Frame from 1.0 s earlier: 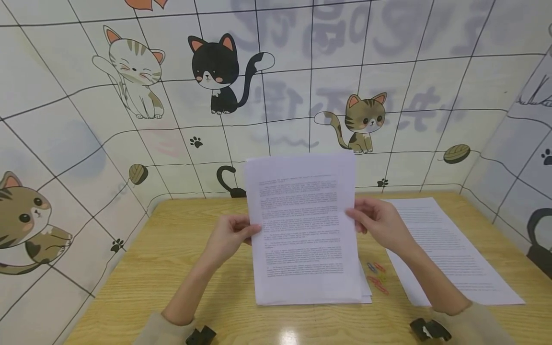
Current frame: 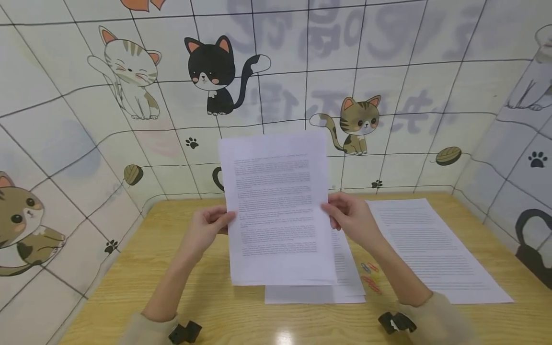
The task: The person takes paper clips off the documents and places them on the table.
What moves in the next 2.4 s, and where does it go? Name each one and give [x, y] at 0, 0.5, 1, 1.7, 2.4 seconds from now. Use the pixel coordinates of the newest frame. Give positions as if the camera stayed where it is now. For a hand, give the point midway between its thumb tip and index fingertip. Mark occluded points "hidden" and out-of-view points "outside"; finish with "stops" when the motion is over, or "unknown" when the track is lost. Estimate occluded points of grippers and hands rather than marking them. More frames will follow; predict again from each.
stack of printed white papers: [277, 207] [257, 210] [235, 211] [219, 219] [208, 236]
left hand: [239, 215] [219, 217] [200, 216] [186, 221] [180, 234]
right hand: [325, 208] [302, 207] [279, 207] [263, 215] [252, 231]

